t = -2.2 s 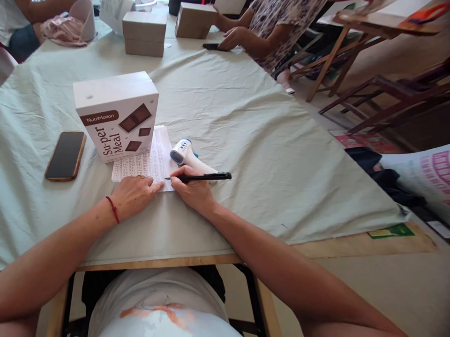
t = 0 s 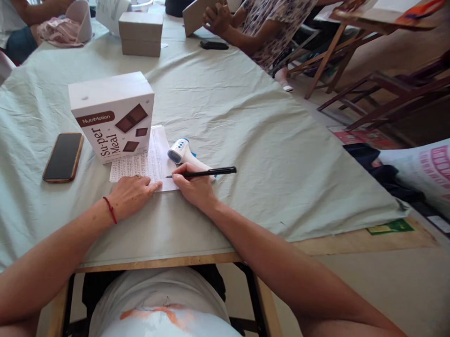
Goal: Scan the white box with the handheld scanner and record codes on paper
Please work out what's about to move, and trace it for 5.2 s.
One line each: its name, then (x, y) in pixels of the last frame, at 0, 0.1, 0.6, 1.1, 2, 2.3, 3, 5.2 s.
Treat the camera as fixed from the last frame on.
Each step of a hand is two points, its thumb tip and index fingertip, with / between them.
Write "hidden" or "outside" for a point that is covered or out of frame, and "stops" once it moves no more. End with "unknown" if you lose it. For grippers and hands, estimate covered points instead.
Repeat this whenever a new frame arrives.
white Super Meal box: (115, 124) (115, 124) (115, 124) (115, 124) (115, 124) (115, 124) (115, 124) (138, 133)
white and blue handheld scanner: (189, 159) (189, 159) (189, 159) (189, 159) (189, 159) (189, 159) (189, 159) (195, 152)
black pen: (202, 173) (206, 170) (200, 180) (200, 181) (199, 179) (205, 175) (203, 175) (175, 221)
left hand: (151, 190)/(155, 187) (151, 190)/(155, 188) (151, 190)/(155, 188) (153, 191)/(154, 189) (155, 191)/(154, 189) (154, 191)/(154, 189) (155, 190)/(153, 189) (134, 155)/(118, 144)
right hand: (175, 175)/(175, 178) (176, 172)/(176, 175) (177, 167)/(174, 160) (173, 173)/(171, 169) (175, 169)/(169, 169) (175, 174)/(175, 172) (175, 174)/(176, 177) (184, 166)/(183, 165)

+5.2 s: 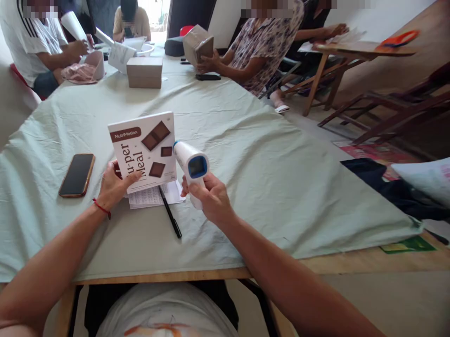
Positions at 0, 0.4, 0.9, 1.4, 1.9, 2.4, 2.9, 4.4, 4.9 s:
white Super Meal box: (144, 154) (145, 153) (146, 153) (146, 152) (147, 152) (147, 151) (130, 144) (134, 151) (135, 151)
white and blue handheld scanner: (193, 170) (174, 184) (167, 190) (169, 189) (170, 189) (171, 191) (191, 178) stops
black pen: (170, 213) (170, 213) (170, 213) (170, 213) (170, 213) (170, 213) (170, 213) (173, 211) (180, 195)
left hand: (141, 172)/(127, 163) (144, 171)/(134, 165) (146, 176)/(133, 165) (146, 174)/(134, 165) (146, 175)/(135, 165) (147, 175)/(135, 165) (132, 167)/(120, 158) (133, 172)/(119, 157) (132, 168)/(86, 136)
right hand: (185, 182)/(185, 181) (172, 190)/(173, 197) (160, 199)/(162, 200) (162, 198)/(166, 202) (163, 197)/(167, 203) (162, 200)/(164, 199) (180, 181)/(183, 185) (166, 203)/(165, 195) (180, 187)/(167, 182)

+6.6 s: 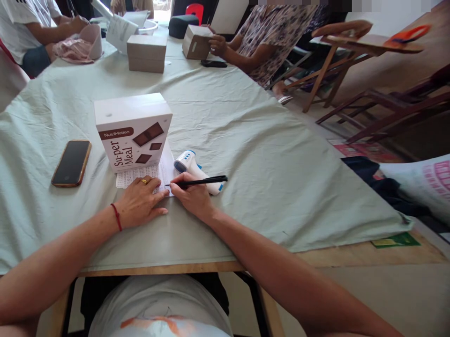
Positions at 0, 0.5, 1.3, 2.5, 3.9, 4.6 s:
white Super Meal box: (135, 139) (135, 139) (135, 139) (135, 139) hidden (146, 138)
white and blue handheld scanner: (196, 169) (196, 169) (196, 169) (196, 169) (194, 167) (176, 175)
black pen: (198, 182) (198, 182) (199, 181) (202, 180) (177, 217) (177, 217)
right hand: (172, 184)/(173, 186) (172, 185)/(173, 187) (173, 184)/(174, 187) (176, 184)/(177, 186) (190, 176)/(194, 166) (172, 179)/(169, 189)

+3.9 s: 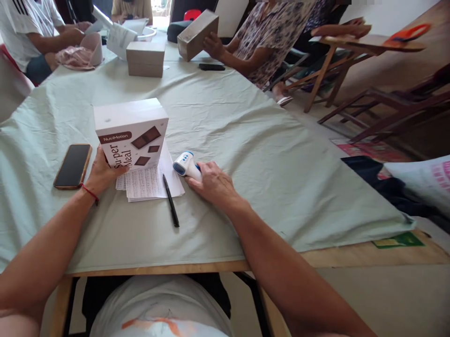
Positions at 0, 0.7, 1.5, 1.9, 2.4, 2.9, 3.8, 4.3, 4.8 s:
white Super Meal box: hidden (145, 141) (146, 141) (147, 142) (147, 142) (128, 132) (126, 137) stops
white and blue handheld scanner: (193, 168) (173, 177) (172, 180) (171, 182) (174, 186) (194, 182) (192, 172) stops
black pen: (171, 201) (171, 201) (171, 201) (171, 201) (171, 201) (171, 201) (171, 201) (184, 184) (195, 188)
right hand: (189, 178)/(193, 167) (169, 180)/(168, 190) (169, 183)/(165, 194) (167, 185)/(165, 192) (164, 194)/(167, 196) (179, 192)/(182, 190) (175, 183)/(176, 177) (183, 181)/(171, 171) (178, 178)/(167, 176)

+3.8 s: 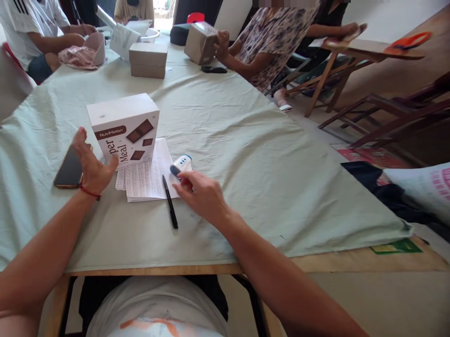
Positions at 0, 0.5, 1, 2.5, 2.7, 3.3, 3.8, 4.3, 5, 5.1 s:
black pen: (170, 202) (184, 185) (194, 190) (197, 192) (197, 191) (198, 191) (199, 191) (199, 192) (200, 190) (203, 197)
right hand: (175, 184)/(176, 178) (182, 183)/(171, 172) (178, 179)/(167, 177) (173, 190)/(173, 193) (174, 189)/(172, 192) (174, 190)/(174, 192) (175, 190)/(175, 192) (175, 191)/(175, 193) (176, 191)/(177, 193) (178, 185)/(176, 187)

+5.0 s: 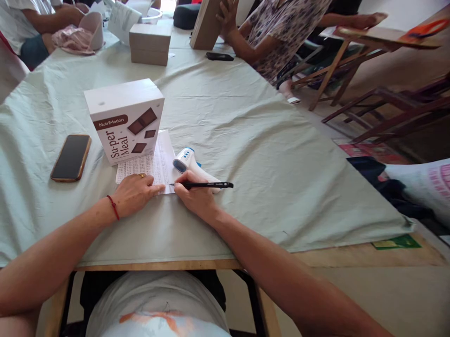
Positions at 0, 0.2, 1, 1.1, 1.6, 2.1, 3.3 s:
white Super Meal box: (128, 127) (128, 127) (126, 127) (126, 127) (147, 134) stops
white and blue handheld scanner: (195, 167) (195, 167) (193, 165) (192, 165) (198, 155) (174, 174) (172, 176)
black pen: (202, 184) (206, 192) (180, 195) stops
left hand: (155, 192)/(159, 190) (155, 191)/(159, 190) (126, 152)/(107, 131) (126, 156)/(108, 136) (141, 156)/(133, 149) (142, 160)/(135, 150) (142, 161)/(135, 149)
right hand: (177, 185)/(178, 188) (180, 180)/(178, 181) (189, 171)/(196, 158) (188, 175)/(193, 163) (191, 163)/(194, 161) (169, 178)/(171, 187) (168, 182)/(163, 185)

